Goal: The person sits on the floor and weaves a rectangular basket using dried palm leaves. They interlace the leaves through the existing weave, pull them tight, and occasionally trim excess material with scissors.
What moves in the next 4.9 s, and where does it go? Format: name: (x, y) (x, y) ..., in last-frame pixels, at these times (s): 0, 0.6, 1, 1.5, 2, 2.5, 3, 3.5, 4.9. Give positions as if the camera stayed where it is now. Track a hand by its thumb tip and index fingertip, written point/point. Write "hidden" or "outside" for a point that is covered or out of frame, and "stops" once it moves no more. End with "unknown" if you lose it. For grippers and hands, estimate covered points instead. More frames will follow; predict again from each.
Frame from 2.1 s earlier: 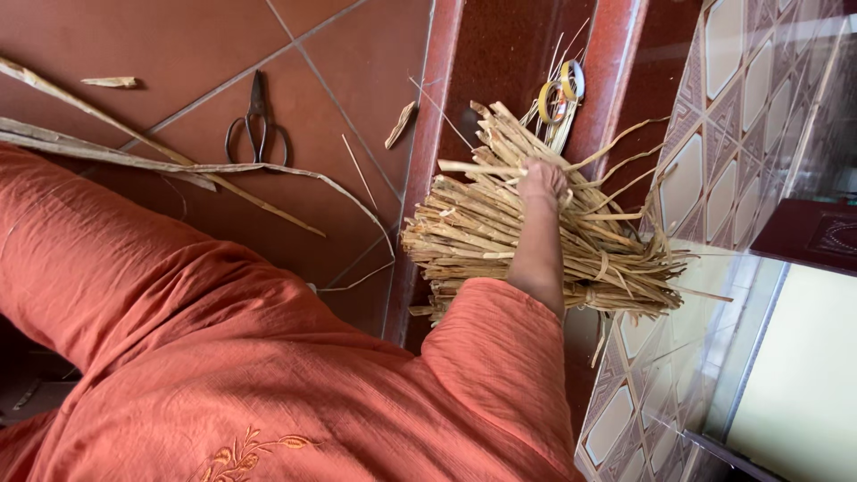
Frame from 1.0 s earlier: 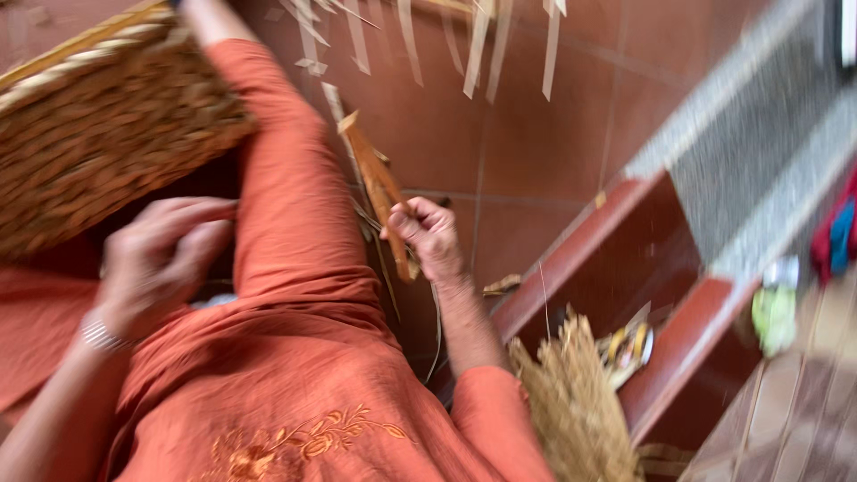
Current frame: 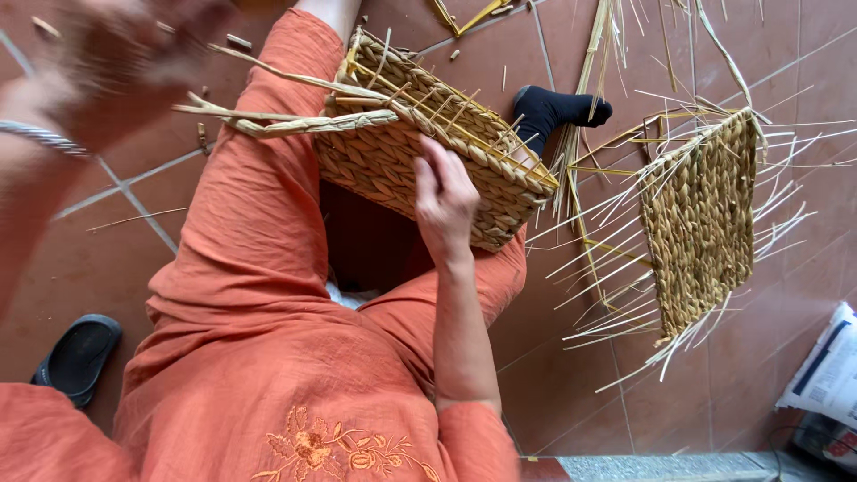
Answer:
rectangular woven basket: (435, 145) (455, 139) (460, 145) (460, 136) (468, 135) (470, 138) stops
long dried palm leaf strip: (274, 172) (226, 6) (240, 10) (233, 1) (316, 18) outside hidden hidden hidden
left hand: (231, 46)/(221, 36) (393, 70)/(387, 53) (401, 82)/(402, 66) (324, 58)/(334, 42) (406, 47)/(405, 30) (397, 100)/(405, 88) (360, 77)/(348, 70) (364, 100)/(353, 54) (406, 77)/(411, 54)
right hand: (421, 163)/(426, 142) (410, 91)/(406, 69) (414, 64)/(421, 50) (410, 73)/(407, 41) (425, 69)/(425, 54) (419, 57)/(420, 42) (414, 52)/(419, 54) (419, 56)/(408, 32) (408, 99)/(403, 91)

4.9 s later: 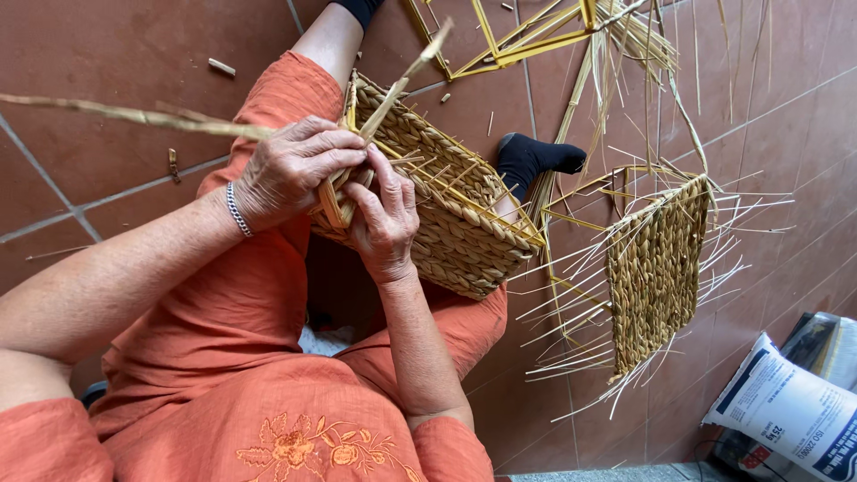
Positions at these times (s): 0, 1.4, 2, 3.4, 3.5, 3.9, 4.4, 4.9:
rectangular woven basket: (431, 194) (429, 220) (424, 232) (438, 245) (438, 245) (438, 231) (438, 241) (437, 251)
left hand: (354, 171)/(360, 151) (339, 137)/(342, 131) (258, 73)/(241, 68) (340, 149)/(333, 132) (348, 145)/(354, 123) (325, 161)/(314, 154) (326, 170)/(319, 155) (304, 159)/(310, 140)
right hand: (355, 189)/(350, 183) (351, 208)/(364, 206) (356, 190)/(379, 178) (383, 192)/(387, 165) (381, 174)/(382, 151) (370, 161)/(375, 147) (384, 165)/(376, 148) (377, 159)/(394, 159)

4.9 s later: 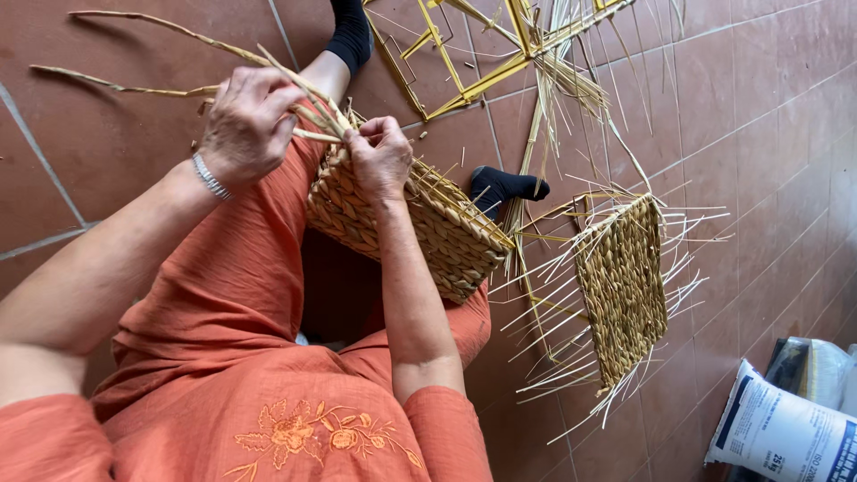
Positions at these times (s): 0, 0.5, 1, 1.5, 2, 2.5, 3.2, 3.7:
rectangular woven basket: (406, 214) (369, 263) (394, 343) (402, 332) (410, 346) (414, 347) (416, 346) (427, 353)
left hand: (290, 117)/(295, 100) (309, 254)/(289, 187) (333, 402)/(331, 367) (440, 363)/(438, 356) (450, 396)/(467, 393) (429, 335)/(431, 329) (441, 431)/(470, 397) (445, 360)/(445, 348)
right hand: (351, 132)/(365, 132) (470, 301)/(484, 298) (463, 382)/(471, 368) (469, 372)/(475, 360) (476, 365)/(482, 366) (476, 367)/(479, 365) (469, 364)/(477, 359) (466, 384)/(479, 371)

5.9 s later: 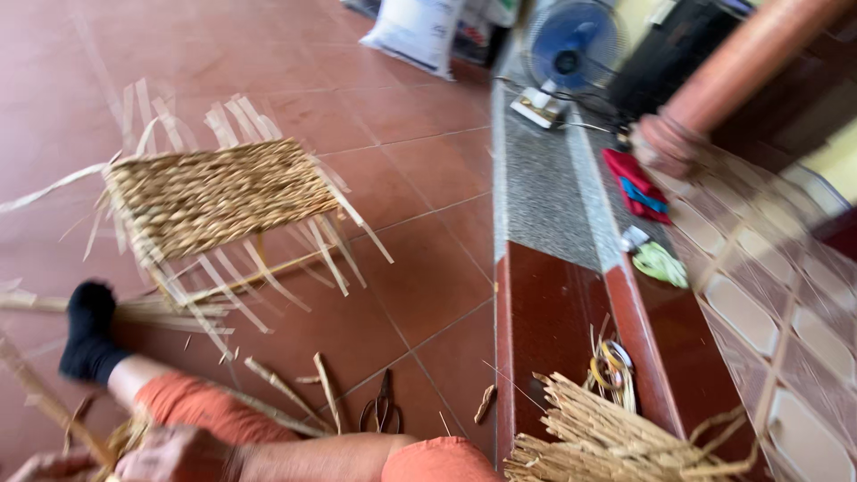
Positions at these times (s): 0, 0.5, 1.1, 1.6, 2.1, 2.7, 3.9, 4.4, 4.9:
rectangular woven basket: (114, 455) outside outside outside outside outside outside outside (79, 479)
left hand: (96, 462)/(82, 461) (98, 426)/(78, 436) (96, 458)/(77, 456) (134, 419)/(139, 423) (87, 437)/(104, 422) (88, 449)/(91, 475) (230, 448)/(214, 446) (171, 443)/(137, 440) (104, 450)/(104, 444)
right hand: outside/(130, 470) (130, 417)/(121, 394) (216, 342)/(215, 335) (156, 375)/(155, 363) (154, 402)/(121, 369) (136, 404)/(117, 375) (148, 436)/(165, 409) (145, 396)/(167, 373) (154, 382)/(179, 374)

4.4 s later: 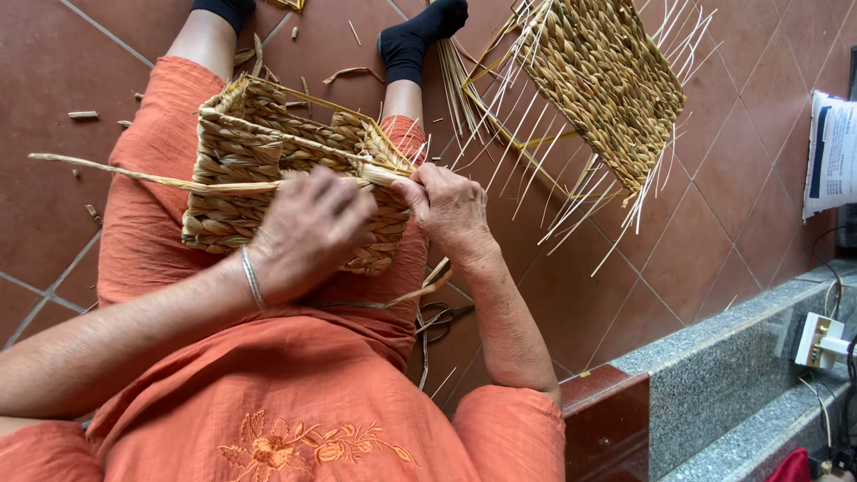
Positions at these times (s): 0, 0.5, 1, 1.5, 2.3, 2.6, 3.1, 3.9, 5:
left hand: (365, 242)/(357, 210) (333, 174)/(337, 169) (321, 141)/(328, 127) (348, 168)/(362, 161) (391, 172)/(398, 163) (394, 182)/(400, 179) (408, 162)/(402, 160) (428, 126)/(400, 143) (379, 179)/(373, 173)
right hand: (393, 184)/(418, 187) (405, 178)/(418, 193) (419, 194)/(423, 205) (385, 226)/(402, 236) (392, 206)/(404, 181) (391, 210)/(400, 188) (389, 210)/(407, 186) (408, 191)/(420, 181) (391, 171)/(396, 168)

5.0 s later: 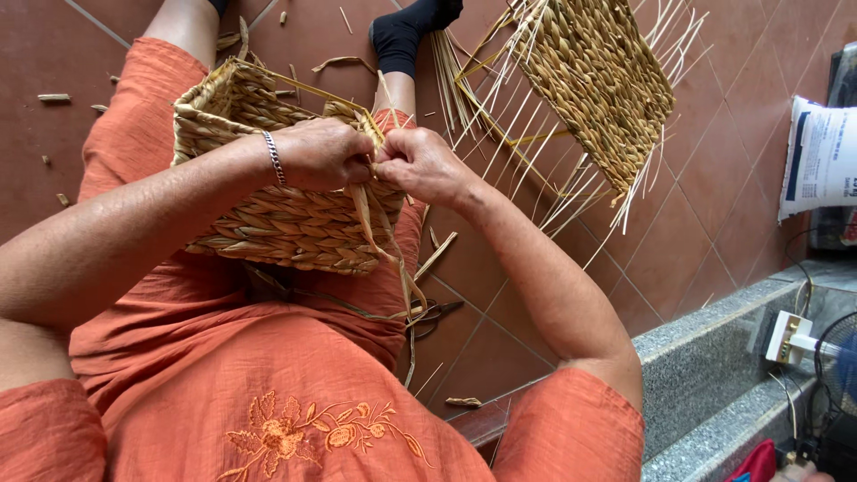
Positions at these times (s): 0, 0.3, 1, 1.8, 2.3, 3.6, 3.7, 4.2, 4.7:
rectangular woven basket: (288, 171) (285, 172) (279, 180) (273, 187) (280, 185) (290, 188) (291, 186) (295, 176) (281, 175)
left hand: (366, 176)/(360, 169) (365, 176)/(371, 166) (268, 147)/(258, 118) (252, 150)/(243, 123) (249, 154)/(232, 134) (393, 191)/(384, 172) (392, 188)/(394, 164) (381, 187)/(377, 177) (378, 184)/(370, 176)
right hand: (379, 168)/(383, 164) (390, 196)/(387, 169) (375, 175)/(379, 172) (313, 140)/(292, 137) (454, 267)/(481, 273) (418, 185)/(418, 178) (411, 189)/(416, 173) (396, 205)/(411, 210) (400, 247)/(418, 228)

